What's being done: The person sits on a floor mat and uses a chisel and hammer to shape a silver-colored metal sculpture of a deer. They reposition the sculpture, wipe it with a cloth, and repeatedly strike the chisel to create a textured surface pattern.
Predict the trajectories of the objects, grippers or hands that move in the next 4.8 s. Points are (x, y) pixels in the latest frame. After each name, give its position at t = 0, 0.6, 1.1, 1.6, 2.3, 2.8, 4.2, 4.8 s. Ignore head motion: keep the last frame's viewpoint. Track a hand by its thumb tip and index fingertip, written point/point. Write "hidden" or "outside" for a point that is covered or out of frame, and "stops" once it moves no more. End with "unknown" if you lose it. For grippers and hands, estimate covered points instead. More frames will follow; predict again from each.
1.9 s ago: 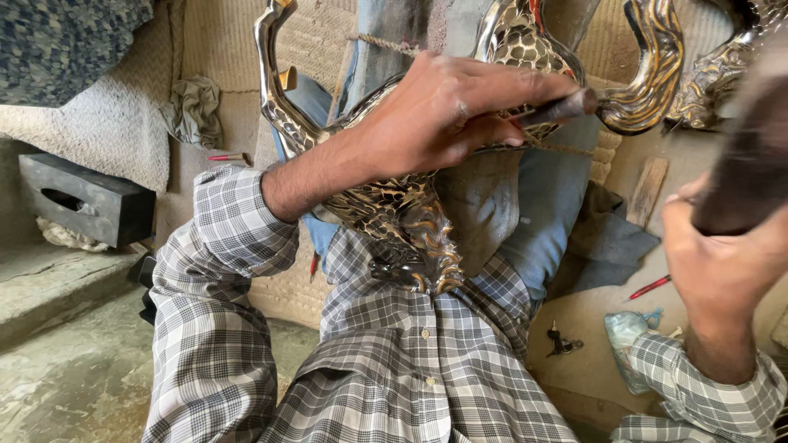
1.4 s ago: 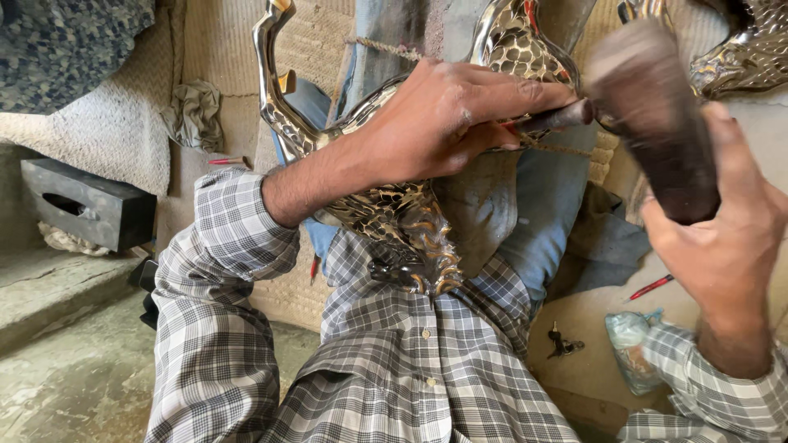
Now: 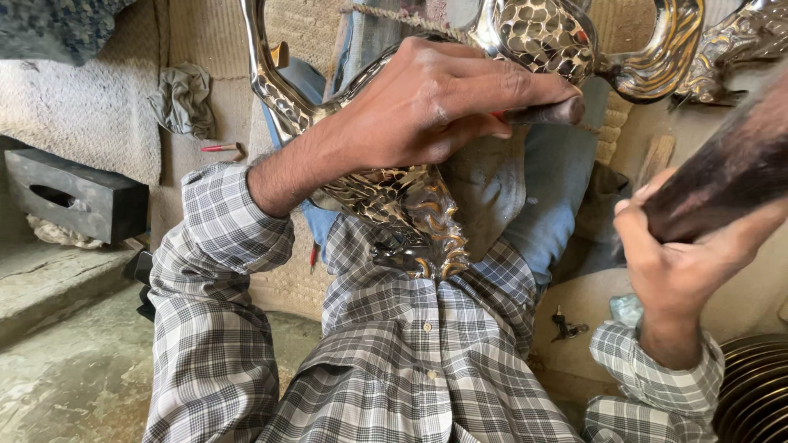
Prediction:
left hand: (500, 118)/(549, 92) (492, 120)/(563, 93) (492, 122)/(570, 98) (498, 125)/(569, 92) (514, 114)/(567, 50) (512, 144)/(581, 124) (507, 163)/(589, 132) (510, 161)/(585, 131)
right hand: (645, 188)/(712, 149) (639, 196)/(727, 154) (645, 178)/(720, 136) (649, 183)/(735, 137) (615, 202)/(693, 153) (567, 224)/(656, 217) (582, 213)/(684, 185) (591, 213)/(672, 182)

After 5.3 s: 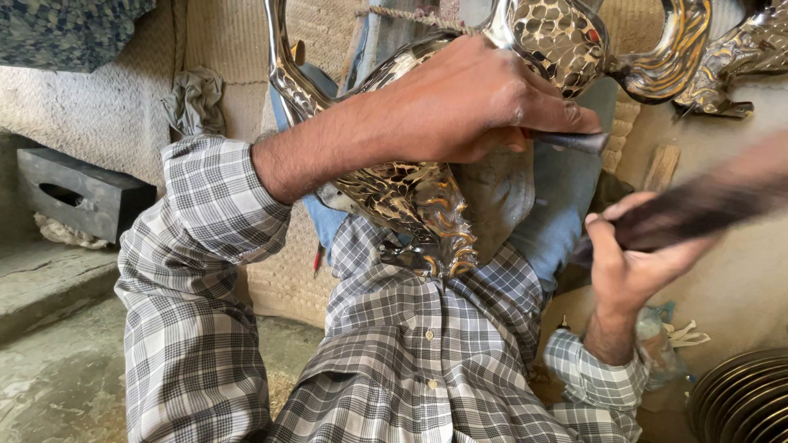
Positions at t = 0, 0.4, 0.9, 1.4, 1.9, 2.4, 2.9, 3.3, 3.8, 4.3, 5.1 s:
left hand: (522, 158)/(601, 119) (509, 125)/(564, 58) (510, 150)/(577, 106) (505, 157)/(575, 117) (505, 156)/(574, 116) (502, 155)/(573, 116) (510, 136)/(579, 93) (511, 114)/(559, 44) (494, 144)/(556, 90) (491, 149)/(555, 102) (483, 145)/(548, 107)
right hand: (607, 215)/(722, 197) (565, 219)/(657, 207) (622, 230)/(766, 247) (603, 214)/(729, 182) (606, 212)/(709, 168) (614, 210)/(717, 168) (634, 207)/(760, 170) (579, 208)/(666, 175) (631, 230)/outside (594, 208)/(700, 162) (609, 205)/(698, 156)

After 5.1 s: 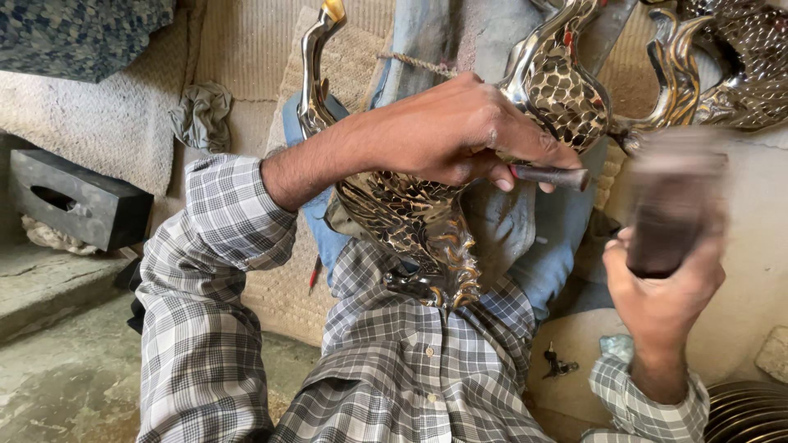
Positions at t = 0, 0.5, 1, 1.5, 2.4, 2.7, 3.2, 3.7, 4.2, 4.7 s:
left hand: (510, 183)/(576, 157) (514, 186)/(574, 155) (515, 182)/(577, 144) (511, 185)/(566, 152) (498, 199)/(563, 171) (498, 192)/(561, 172) (494, 196)/(560, 178) (498, 195)/(563, 173) (511, 189)/(574, 152) (492, 162)/(524, 113)
right hand: (611, 241)/(698, 207) (619, 235)/(698, 208) (618, 232)/(683, 198) (561, 243)/(641, 229) (623, 255)/(689, 230) (623, 242)/(698, 227) (627, 247)/(689, 229) (625, 253)/(703, 227) (624, 240)/(721, 206) (567, 240)/(654, 228)

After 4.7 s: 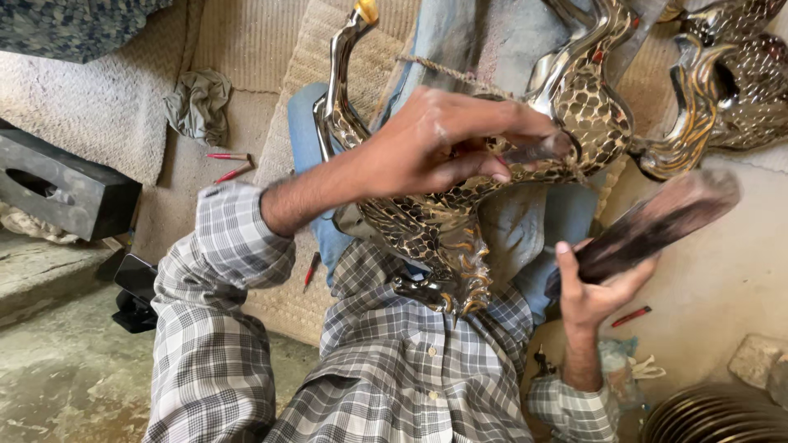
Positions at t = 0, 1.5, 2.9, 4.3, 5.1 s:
left hand: (510, 170)/(549, 125) (504, 193)/(557, 149) (512, 165)/(569, 132) (466, 166)/(479, 137) (474, 170)/(495, 124)
right hand: (566, 247)/(649, 238) (641, 225)/(733, 183) (626, 217)/(685, 170) (627, 208)/(646, 137) (622, 197)/(638, 95)

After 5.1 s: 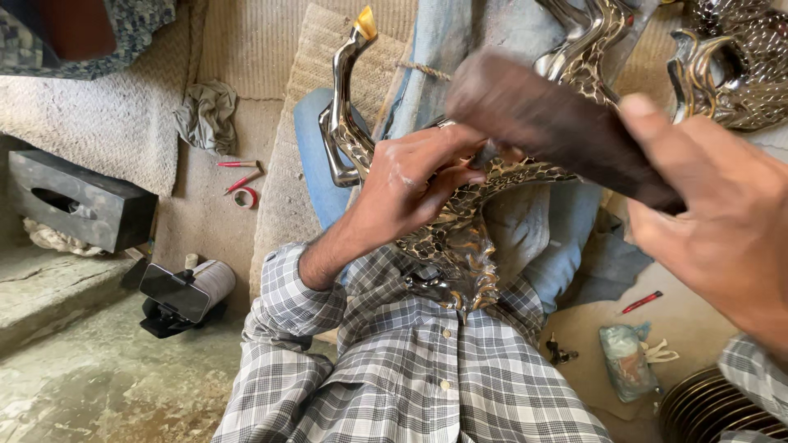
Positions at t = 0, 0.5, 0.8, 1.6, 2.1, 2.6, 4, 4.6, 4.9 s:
left hand: (480, 172)/(499, 127) (473, 173)/(491, 133) (467, 174)/(491, 134) (470, 166)/(489, 123) (474, 169)/(491, 125) (483, 232)/(538, 247) (487, 243)/(545, 255) (484, 247)/(544, 256) (488, 246)/(540, 259)
right hand: (631, 192)/(645, 93) (640, 190)/(672, 90) (639, 190)/(655, 102) (660, 189)/(645, 105) (562, 232)/(679, 200) (557, 306)/(639, 320) (558, 281)/(607, 305) (560, 278)/(611, 299) (566, 275)/(608, 288)

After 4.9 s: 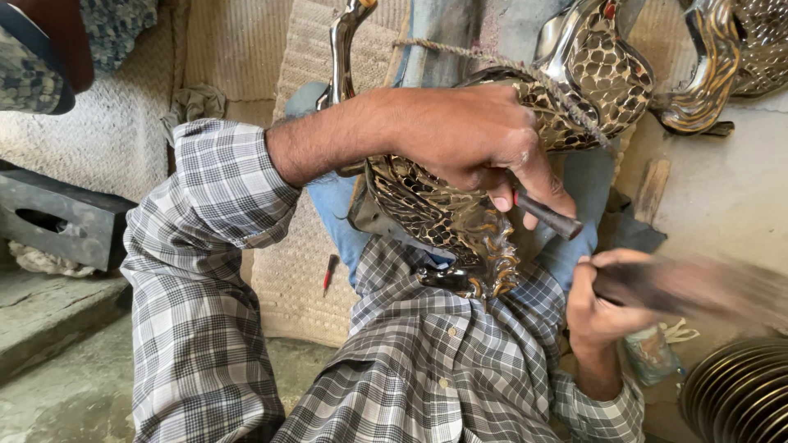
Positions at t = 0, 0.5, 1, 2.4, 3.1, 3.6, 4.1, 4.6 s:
left hand: (513, 216)/(575, 223) (508, 215)/(569, 223) (520, 196)/(579, 165) (522, 214)/(583, 195) (523, 214)/(581, 200) (519, 217)/(584, 206) (522, 200)/(579, 190) (523, 192)/(577, 169)
right hand: (593, 252)/(645, 259) (589, 263)/(633, 259) (570, 256)/(645, 245) (586, 259)/(684, 259) (591, 256)/(673, 238) (593, 254)/(670, 241) (589, 262)/(640, 246) (586, 265)/(680, 258)

